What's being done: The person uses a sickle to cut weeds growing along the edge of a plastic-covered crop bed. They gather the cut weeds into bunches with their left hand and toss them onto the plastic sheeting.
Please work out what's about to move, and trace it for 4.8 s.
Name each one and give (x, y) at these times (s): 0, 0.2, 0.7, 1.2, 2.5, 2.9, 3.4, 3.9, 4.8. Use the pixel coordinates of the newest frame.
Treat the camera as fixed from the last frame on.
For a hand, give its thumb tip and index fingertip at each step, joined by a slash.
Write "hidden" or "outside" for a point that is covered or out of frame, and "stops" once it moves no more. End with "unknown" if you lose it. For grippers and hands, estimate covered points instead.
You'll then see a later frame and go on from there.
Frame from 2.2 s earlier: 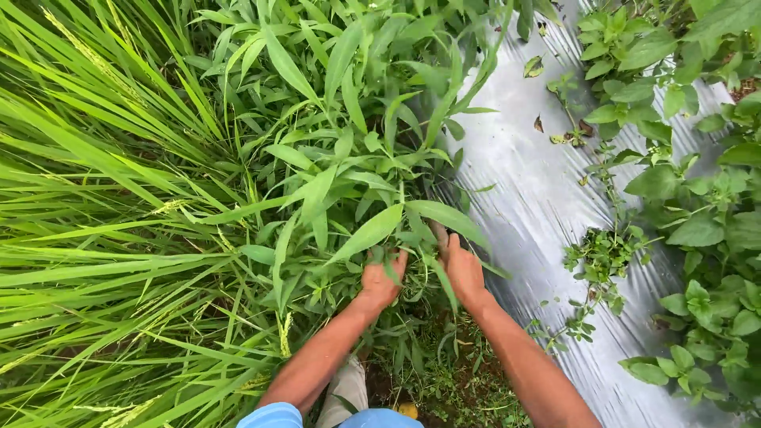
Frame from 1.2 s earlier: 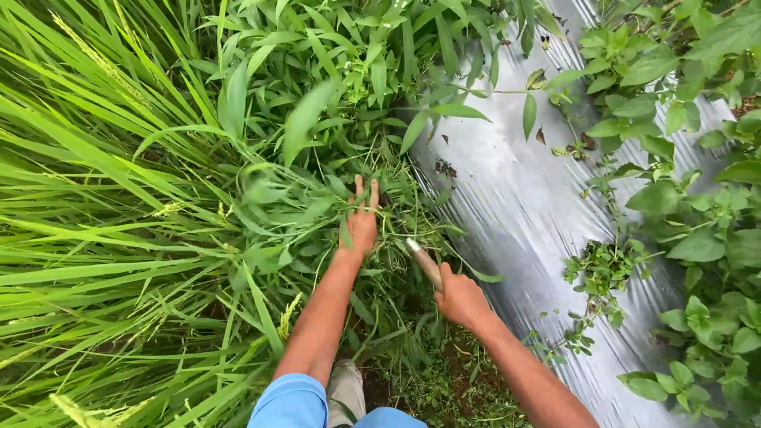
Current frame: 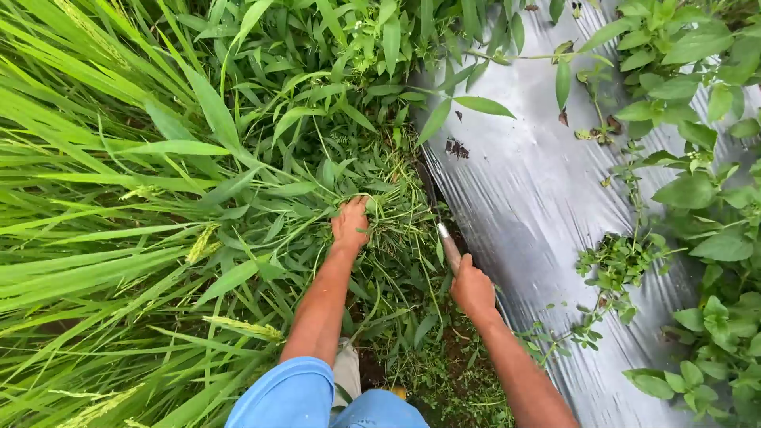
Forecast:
curved sickle with wooden handle: (439, 222) (459, 281) (447, 264) (456, 265) (427, 179) (434, 156) (421, 160) (396, 185) (361, 158)
bunch of leafy green weeds: (321, 208) (323, 217) (315, 222) (292, 242) (294, 248) (298, 251) (308, 256) (311, 252) (313, 240)
left hand: (372, 232)/(363, 200) (347, 242)/(365, 210) (337, 244)/(357, 223) (321, 273)/(329, 239) (338, 254)/(340, 250) (330, 248)/(339, 248) (333, 255)/(337, 260) (355, 252)/(351, 249) (348, 265)/(350, 229)
right hand: (457, 289)/(471, 265) (466, 336)/(477, 328) (456, 318)/(463, 305) (456, 327)/(463, 320) (428, 240)/(445, 224) (421, 213)/(442, 200) (416, 228)/(434, 210) (412, 238)/(423, 217) (378, 210)/(387, 197)

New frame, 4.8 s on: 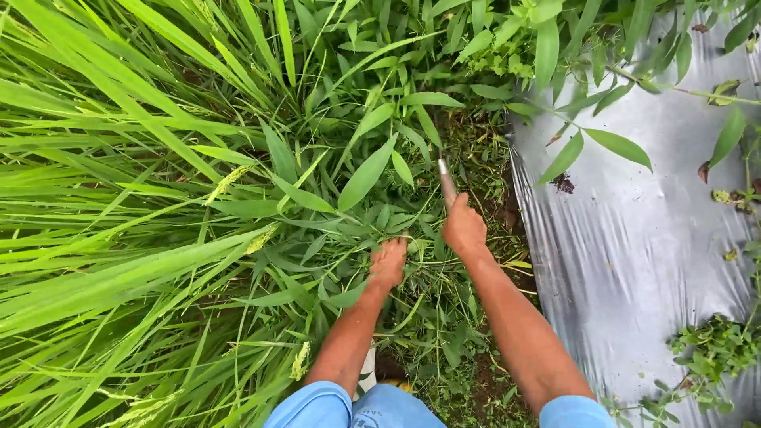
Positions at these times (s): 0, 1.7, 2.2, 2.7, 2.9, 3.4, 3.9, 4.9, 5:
curved sickle with wooden handle: (441, 164) (486, 418) (525, 356) (511, 321) (469, 325) (442, 299) (454, 284) (440, 245) (443, 228)
bunch of leafy green weeds: (363, 238) (370, 343) (373, 352) (370, 360) (367, 350) (367, 343) (370, 338) (364, 332) (362, 329)
left hand: (396, 271)/(405, 233) (401, 391)/(427, 364) (411, 378)/(406, 370) (395, 383)/(388, 382) (405, 361)/(400, 371) (401, 361)/(400, 360) (393, 369)/(393, 348) (396, 358)/(390, 334) (396, 357)/(390, 332)
right hand: (449, 227)/(461, 214) outside (504, 426)/(518, 416) (493, 384)/(507, 371) (481, 386)/(491, 368) (454, 359)/(463, 345) (466, 337)/(475, 321) (445, 299)/(459, 282) (444, 284)/(458, 270)

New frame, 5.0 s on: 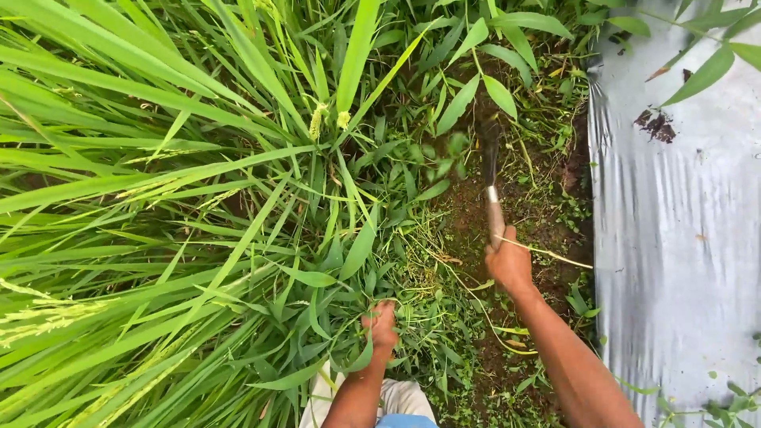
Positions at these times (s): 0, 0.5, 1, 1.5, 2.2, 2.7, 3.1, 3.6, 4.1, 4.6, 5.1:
curved sickle with wooden handle: (491, 185) (475, 196) (444, 229) (456, 148) (422, 213) (441, 322) (439, 366) (474, 316) (465, 325) (445, 269) (446, 304)
bunch of leafy green weeds: (363, 300) (367, 295) (362, 297) (361, 297) (361, 299) (364, 286) (377, 275) (366, 312) (372, 315) (365, 307) (365, 296)
left hand: (398, 335)/(394, 307) (396, 336)/(394, 305) (393, 336)/(392, 303) (389, 338)/(388, 303) (382, 343)/(388, 306) (360, 308)/(377, 281) (380, 305)/(420, 283) (380, 348)/(396, 311) (375, 366)/(374, 352) (367, 331)/(375, 333) (398, 345)/(389, 320)
right hand: (482, 251)/(500, 239) (472, 257)/(489, 243) (458, 287)/(462, 269) (440, 208)/(451, 198) (429, 258)/(434, 228) (443, 366)/(446, 322) (451, 423)/(449, 372) (470, 386)/(479, 375) (474, 387)/(479, 373) (461, 320)/(467, 297) (466, 361)/(457, 319)

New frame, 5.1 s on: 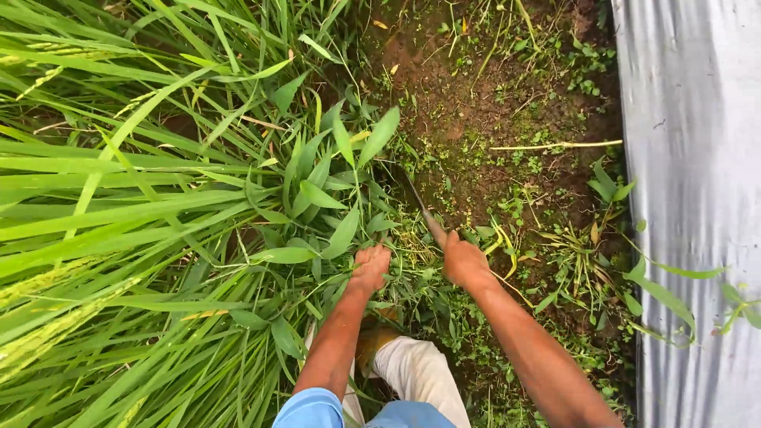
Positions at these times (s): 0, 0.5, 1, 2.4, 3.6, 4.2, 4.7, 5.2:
curved sickle with wooden handle: (424, 212) (475, 326) (505, 319) outside outside outside outside outside
bunch of leafy green weeds: (353, 238) (375, 263) (383, 263) (595, 411) outside outside outside outside
left hand: (395, 287)/(383, 262) (400, 314)/(408, 284) (395, 314)/(390, 294) outside outside outside outside outside
right hand: (454, 274)/(440, 229) (500, 413)/(502, 385) (514, 388)/(523, 373) outside outside outside outside outside

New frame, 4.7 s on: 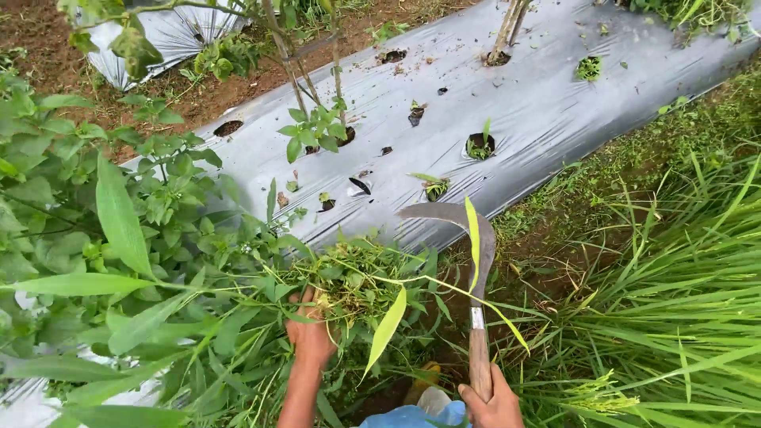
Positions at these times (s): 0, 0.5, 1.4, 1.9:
curved sickle with wooden handle: (477, 300) (548, 235) (490, 174) (491, 175)
bunch of leafy green weeds: (291, 303) (427, 138) (396, 89) (392, 89)
left hand: (323, 326)/(324, 297) (442, 155)/(471, 148) (387, 99)/(394, 79) (395, 125)/(422, 104)
right hand: (460, 380)/(474, 369) (519, 299)/(527, 296) (494, 234)/(510, 216) (493, 231)/(508, 212)

